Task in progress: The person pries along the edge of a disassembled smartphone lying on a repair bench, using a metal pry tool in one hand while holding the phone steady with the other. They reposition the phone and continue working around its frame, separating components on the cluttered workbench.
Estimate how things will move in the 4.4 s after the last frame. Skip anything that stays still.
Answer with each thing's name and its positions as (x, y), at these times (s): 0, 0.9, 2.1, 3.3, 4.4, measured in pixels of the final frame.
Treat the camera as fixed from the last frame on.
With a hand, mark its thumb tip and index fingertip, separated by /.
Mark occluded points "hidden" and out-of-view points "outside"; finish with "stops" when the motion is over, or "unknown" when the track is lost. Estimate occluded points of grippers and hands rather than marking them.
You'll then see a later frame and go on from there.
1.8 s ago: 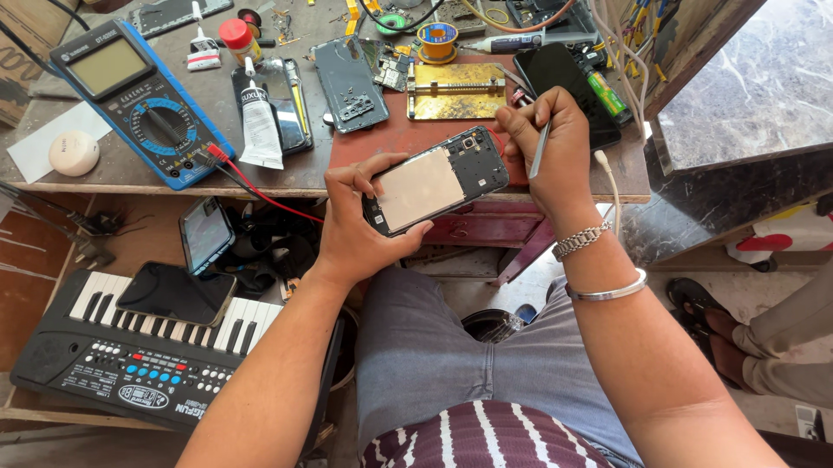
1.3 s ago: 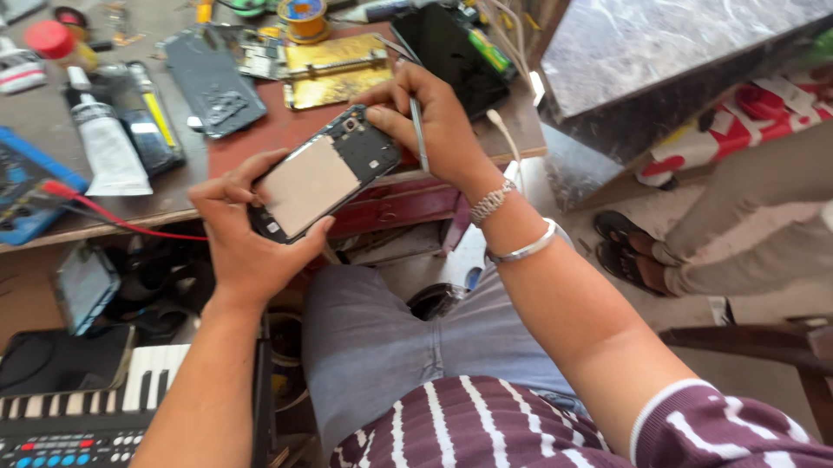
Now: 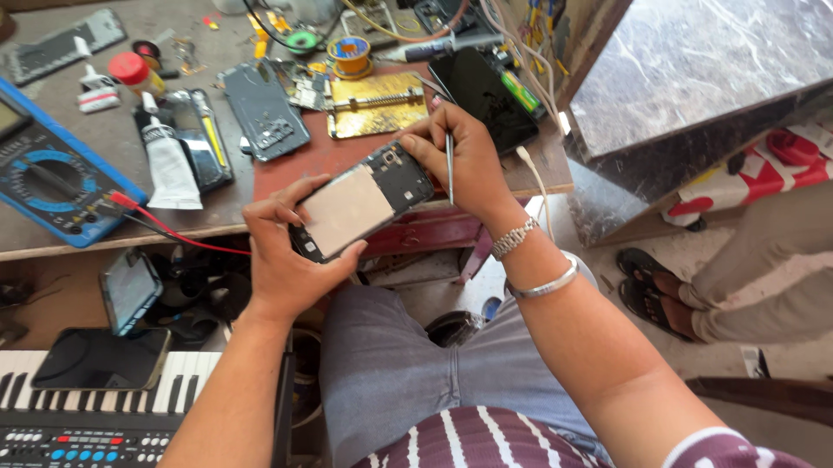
disassembled smartphone with exposed silver plate: (359, 202) (352, 187) (348, 184) (357, 166) (374, 163)
thin metal pry tool: (450, 165) (476, 166) (456, 172) (477, 177) (452, 152)
left hand: (362, 243)/(291, 215) (360, 231)/(287, 213) (362, 223)/(291, 210) (327, 205)/(264, 180) (335, 205)/(329, 205)
right hand: (407, 138)/(442, 145) (426, 147)/(452, 143) (413, 147)/(443, 148) (424, 177)/(453, 142) (423, 130)/(449, 132)

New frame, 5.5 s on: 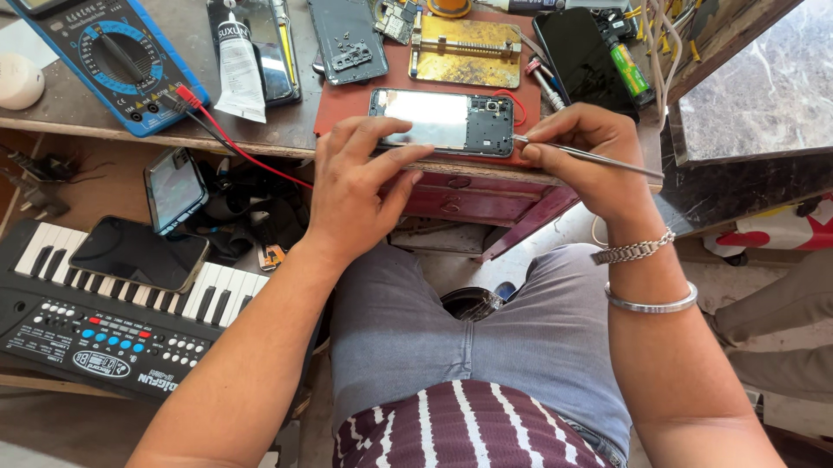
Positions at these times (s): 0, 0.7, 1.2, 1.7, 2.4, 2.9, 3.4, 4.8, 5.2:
thin metal pry tool: (588, 156) (595, 144) (581, 140) (587, 146) (562, 155) (566, 146) (567, 148) (523, 235) (525, 239)
left hand: (416, 176)/(425, 148) (415, 173)/(432, 148) (418, 174)/(430, 147) (414, 174)/(426, 149) (420, 174)/(430, 147) (415, 172)/(427, 148) (417, 174)/(429, 148) (458, 231)/(462, 214) (453, 232)/(449, 229)
right hand: (532, 150)/(538, 140) (527, 147)/(555, 150) (518, 148)/(540, 151) (522, 148)/(546, 148) (508, 160)/(534, 159) (510, 158)/(528, 151) (515, 162)/(535, 150) (473, 232)/(494, 217) (475, 240)/(493, 229)

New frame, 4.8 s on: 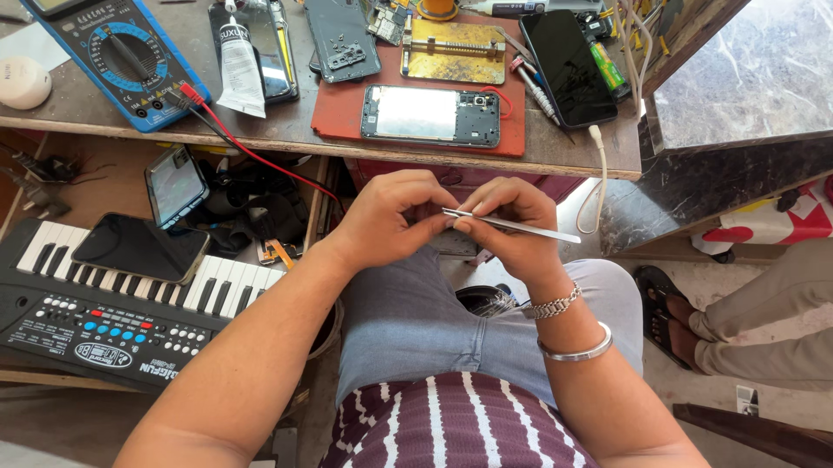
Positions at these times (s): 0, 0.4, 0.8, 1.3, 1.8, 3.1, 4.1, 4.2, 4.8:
thin metal pry tool: (513, 225) (515, 229) (545, 170) (559, 142) (566, 139) (541, 132) (536, 136) (534, 137) (546, 140)
left hand: (451, 222)/(454, 205) (446, 223)/(442, 220) (441, 208)/(433, 211) (397, 151)/(397, 127) (395, 149)/(398, 131) stops
right hand: (465, 224)/(485, 208) (467, 232)/(484, 220) (504, 171)/(521, 160) (511, 149)/(517, 140) (514, 146)/(523, 139) (490, 143)/(496, 140) (488, 147)/(493, 140) (486, 147)/(490, 140) (497, 147)/(505, 142)

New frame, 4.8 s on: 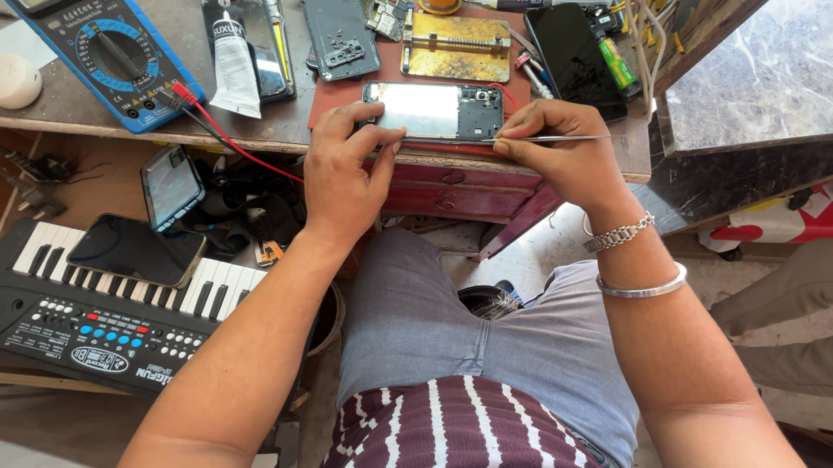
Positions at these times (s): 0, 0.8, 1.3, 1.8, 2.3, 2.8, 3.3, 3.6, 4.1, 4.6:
right hand: (500, 146)/(509, 141) (490, 149)/(505, 146) (495, 146)/(509, 143) (502, 141)/(515, 131) (506, 145)/(516, 137) (500, 145)/(511, 141) (492, 140)/(502, 134) stops

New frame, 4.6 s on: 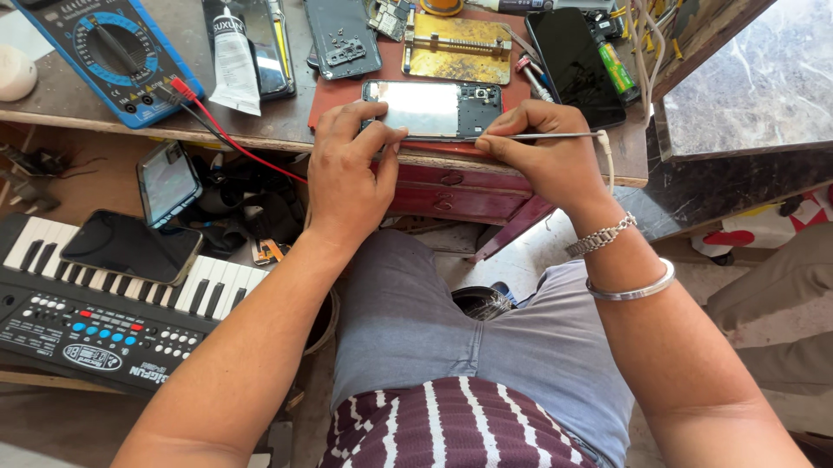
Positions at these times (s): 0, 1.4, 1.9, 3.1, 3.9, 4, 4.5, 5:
thin metal pry tool: (540, 135) (534, 139) (532, 141) (536, 141) (529, 145) (527, 148) (543, 137) (522, 131)
left hand: (392, 144)/(396, 135) (391, 145)/(395, 135) (390, 146)/(395, 135) (391, 147)/(397, 135) (388, 145)/(394, 135) (388, 146)/(394, 135) (391, 148)/(395, 131) (431, 156)/(434, 125)
right hand: (485, 142)/(498, 143) (480, 143)/(493, 143) (479, 145)/(491, 144) (481, 144)/(494, 145) (475, 156)/(482, 147) (475, 159)/(482, 149) (484, 144)/(491, 133) (476, 139)/(479, 130)

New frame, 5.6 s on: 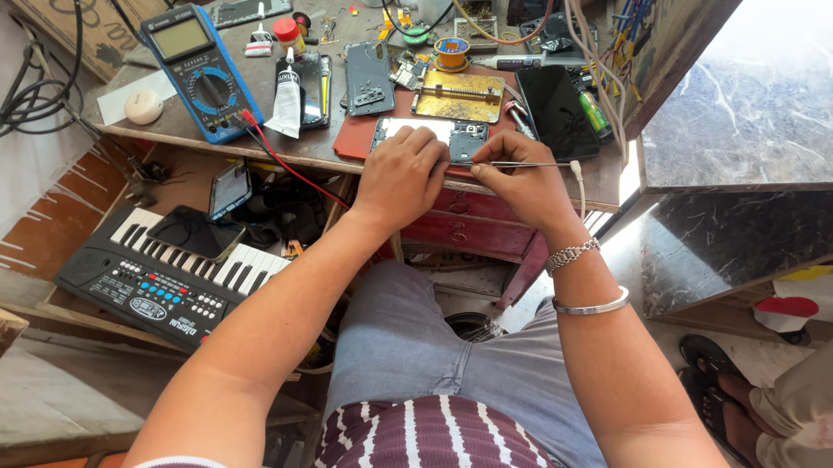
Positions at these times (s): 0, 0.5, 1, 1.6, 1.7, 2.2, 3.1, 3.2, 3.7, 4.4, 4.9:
thin metal pry tool: (518, 164) (524, 164) (524, 181) (531, 191) (531, 193) (554, 165) (529, 180) (530, 179) (537, 180) (532, 165) (539, 156)
left hand: (445, 164)/(439, 161) (435, 173)/(430, 165) (456, 205)/(446, 201) (462, 206)/(463, 192) (459, 203)/(460, 194) (446, 203)/(440, 210) (418, 181)/(417, 171) (417, 181)/(417, 172) (418, 183)/(419, 175) (421, 182)/(417, 164) (411, 172)/(406, 157)
right hand: (474, 170)/(478, 163) (478, 169)/(481, 163) (480, 189)/(490, 179) (486, 209)/(493, 200) (487, 211)/(494, 202) (510, 159)/(521, 151) (486, 181)/(491, 169) (486, 181)/(491, 170) (490, 191)/(495, 183) (491, 169)/(496, 161) (500, 168)/(492, 162)

